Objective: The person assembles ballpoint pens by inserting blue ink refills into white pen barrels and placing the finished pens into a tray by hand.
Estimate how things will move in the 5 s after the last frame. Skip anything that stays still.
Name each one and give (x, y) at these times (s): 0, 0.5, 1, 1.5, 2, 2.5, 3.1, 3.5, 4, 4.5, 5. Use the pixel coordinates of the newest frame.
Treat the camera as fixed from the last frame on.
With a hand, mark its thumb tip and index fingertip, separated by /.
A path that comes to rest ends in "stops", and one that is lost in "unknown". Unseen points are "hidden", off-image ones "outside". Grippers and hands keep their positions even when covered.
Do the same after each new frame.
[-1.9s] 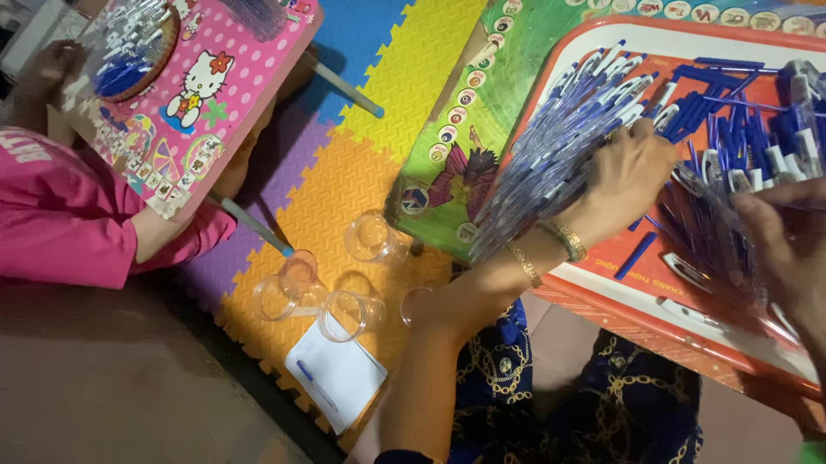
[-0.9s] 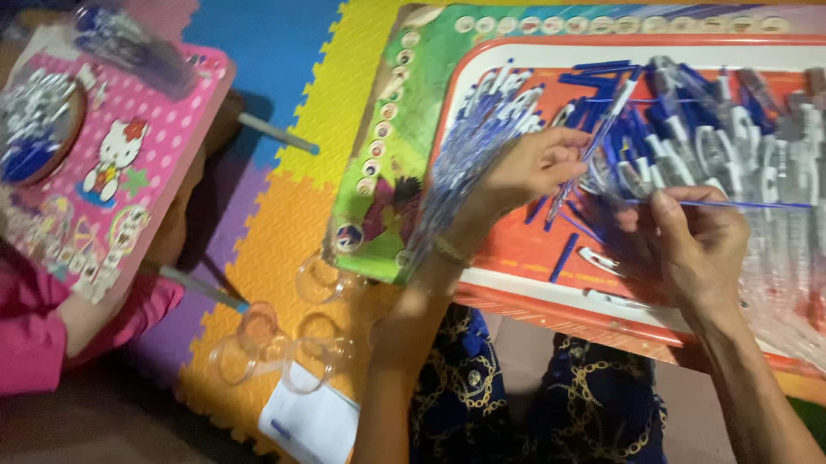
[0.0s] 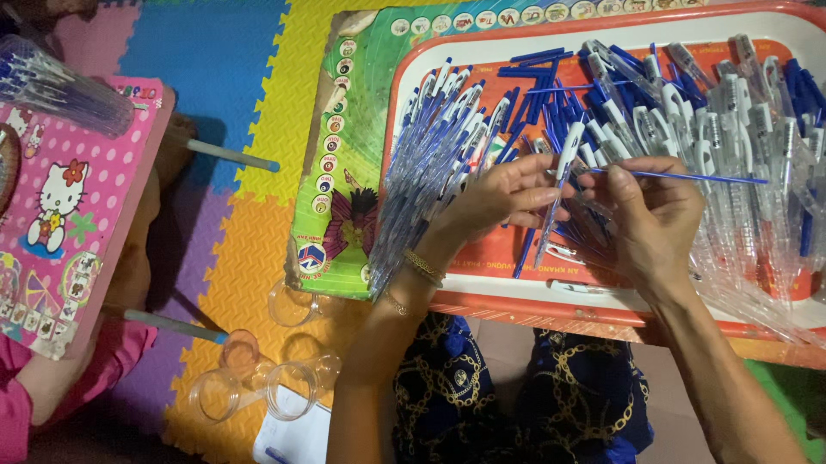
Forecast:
thin blue ink refill: (679, 177) (667, 184) (664, 189) (668, 182) (676, 177) (663, 176) (632, 177) (627, 176) (635, 185) (644, 191) (649, 181)
clear pen with white clip: (558, 191) (556, 191) (561, 197) (566, 210) (574, 200) (573, 218) (580, 213) (581, 214) (583, 209) (579, 221) (588, 212)
left hand: (558, 191)/(573, 170) (559, 192)/(580, 167) (561, 199)/(578, 179) (574, 213)/(578, 165) (575, 197)/(580, 169) (566, 136)/(575, 139) (563, 142)/(576, 133) (560, 139)/(575, 131) (560, 140)/(573, 143) (557, 145)/(565, 148) (557, 141)/(577, 137)
right hand: (613, 168)/(622, 168) (593, 180)/(609, 180) (585, 184)/(593, 182) (581, 182)/(598, 180) (588, 176)/(604, 175) (580, 190)/(597, 188) (583, 177)/(599, 183) (591, 175)/(599, 181) (586, 175)/(597, 188) (578, 180)/(594, 197) (592, 174)/(608, 185)

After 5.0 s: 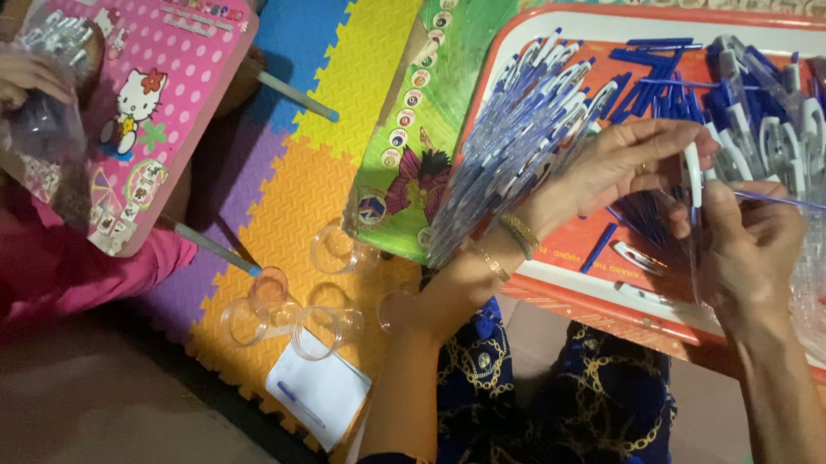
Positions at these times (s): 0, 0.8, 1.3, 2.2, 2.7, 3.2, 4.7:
thin blue ink refill: (781, 198) (780, 208) (781, 207) (786, 218) (779, 210) (767, 213) outside
clear pen with white clip: (696, 219) (658, 226) (657, 230) (660, 226) (658, 228) (663, 243) hidden
left hand: (687, 135)/(708, 136) (681, 159)/(700, 154) (684, 157)/(697, 159) (680, 150)/(697, 149) (682, 155)/(694, 156) (667, 129)/(670, 130) (669, 198)/(686, 181)
right hand: (712, 180)/(725, 195) (685, 202)/(704, 204) (689, 203)/(698, 206) (685, 198)/(691, 206) (680, 196)/(687, 212) (668, 208)/(686, 220) (794, 208)/outside

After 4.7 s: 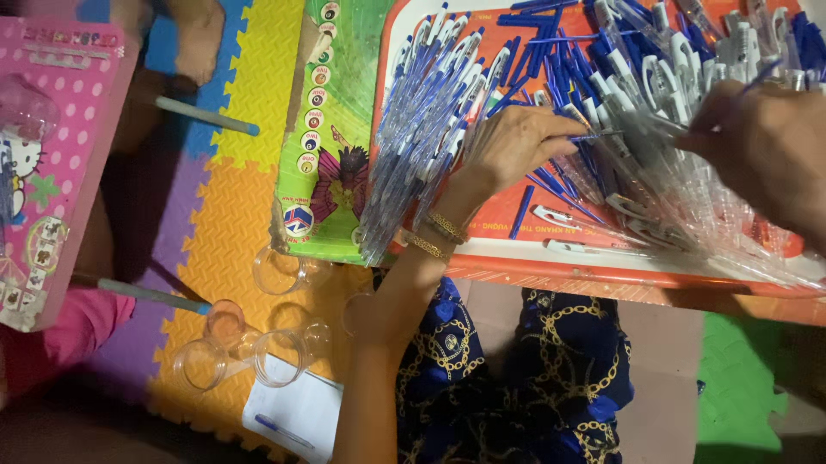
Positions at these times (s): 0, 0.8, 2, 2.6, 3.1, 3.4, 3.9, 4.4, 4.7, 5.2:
thin blue ink refill: (749, 88) hidden (523, 162) (542, 170) (554, 176) (607, 156) (680, 117) (663, 130) (660, 136) (641, 146)
clear pen with white clip: hidden hidden hidden hidden (503, 106) (509, 100) (538, 149) (543, 170) stops
left hand: (573, 147)/(585, 129) (571, 151)/(577, 144) (467, 125)/(465, 127) (486, 80)/(491, 80) (495, 98)/(501, 90) (499, 111)/(507, 79) (548, 152)/(555, 126) (553, 164)/(563, 126) (552, 171)/(562, 131) (548, 174)/(557, 137)
right hand: (678, 135)/(709, 130) (610, 164)/(614, 152) (492, 177)/(499, 168) (487, 173)/(504, 160) (517, 188)/(519, 181) (543, 163)/(537, 164) (596, 121)/(603, 118) (582, 132)/(585, 131) (565, 141)/(574, 130) (558, 155)/(570, 145)

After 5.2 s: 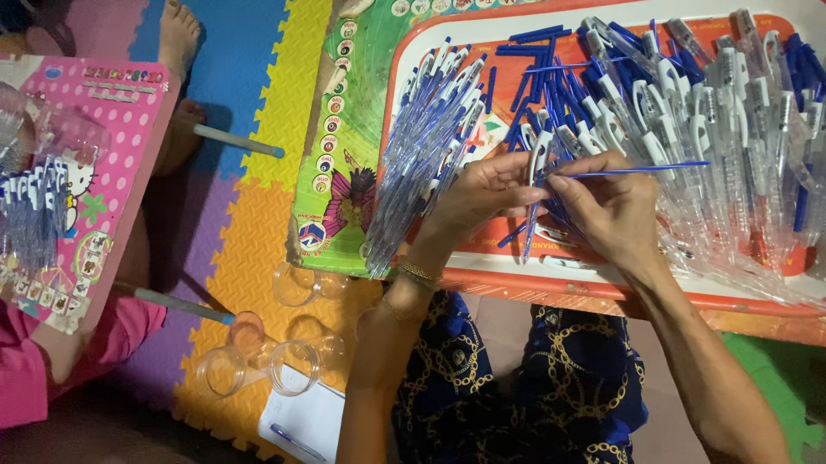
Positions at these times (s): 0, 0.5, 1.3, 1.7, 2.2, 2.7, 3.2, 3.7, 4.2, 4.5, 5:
thin blue ink refill: (632, 170) (639, 169) (634, 158) (638, 161) (666, 163) (667, 171) (665, 173) (661, 168) (663, 170) (659, 170) (652, 172)
clear pen with white clip: (534, 196) (541, 198) (549, 208) (550, 210) (576, 211) (571, 216) (580, 211) (580, 219) (577, 221) (583, 202) (587, 208)
left hand: (541, 197)/(552, 161) (550, 202)/(553, 167) (557, 203)/(549, 168) (551, 143)/(560, 142) (560, 139)/(574, 140) (566, 143)/(578, 137) (554, 141)/(568, 135) (555, 147)/(565, 149) (557, 153)/(572, 143) (561, 142)/(570, 139) (522, 113)/(523, 114)
right hand: (553, 178)/(564, 169) (553, 177)/(563, 172) (561, 172)/(567, 170) (545, 180)/(557, 179) (576, 174)/(589, 175) (575, 183)/(587, 183) (579, 176)/(587, 182) (578, 174)/(590, 184) (574, 182)/(569, 200) (585, 176)/(588, 208) (590, 197)/(598, 206)

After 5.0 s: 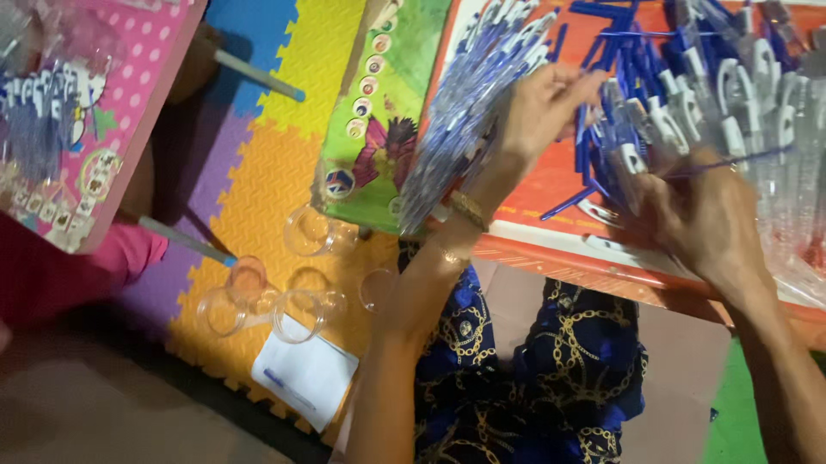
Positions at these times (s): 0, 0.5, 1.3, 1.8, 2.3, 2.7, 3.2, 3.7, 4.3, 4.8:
thin blue ink refill: (725, 162) (747, 150) (780, 130) (668, 185) (682, 193) (648, 197) (606, 201) (592, 186) (527, 88) (535, 71)
left hand: (598, 78)/(593, 81) (621, 162)/(641, 134) (613, 156)/(629, 152) (617, 155)/(615, 157) (588, 167)/(603, 167) (499, 114)/(509, 127) (523, 122)/(515, 135) (521, 123)/(515, 133) (506, 151)/(511, 121) (513, 122)/(513, 129)
right hand: (650, 181)/(653, 193) (671, 153)/(673, 142) (739, 146)/(773, 147) (640, 174)/(647, 165) (657, 183)/(682, 171) (530, 217)/(540, 210) (573, 190)/(566, 176) (557, 185)/(564, 192) (468, 116)/(490, 101) (542, 136)/(545, 152)

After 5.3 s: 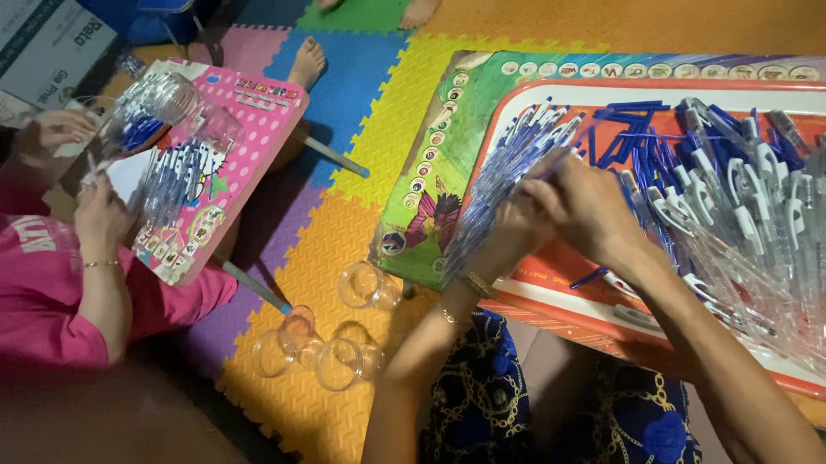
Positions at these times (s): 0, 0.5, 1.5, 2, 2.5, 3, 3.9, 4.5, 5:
thin blue ink refill: (568, 148) (702, 202) (688, 224) (691, 229) (696, 224) (705, 222) (688, 236) (689, 230) (684, 227)
clear pen with white clip: hidden (578, 249) (579, 252) (583, 254) (589, 252) (588, 263) (590, 252) (600, 258) (601, 264)
left hand: (546, 206)/(537, 184) (578, 223)/(592, 192) (590, 237)/(603, 209) (590, 240)/(604, 210) (605, 250)/(611, 208) (597, 246)/(614, 220) (602, 254)/(611, 213) (613, 255)/(611, 221) (609, 213)/(609, 205)
right hand: (524, 183)/(543, 185) (625, 206)/(614, 212) (619, 222)/(617, 212) (619, 228)/(621, 219) (621, 228)/(623, 218) (634, 220)/(637, 213) (610, 239)/(617, 229) (615, 229)/(624, 227) (607, 236)/(614, 236)

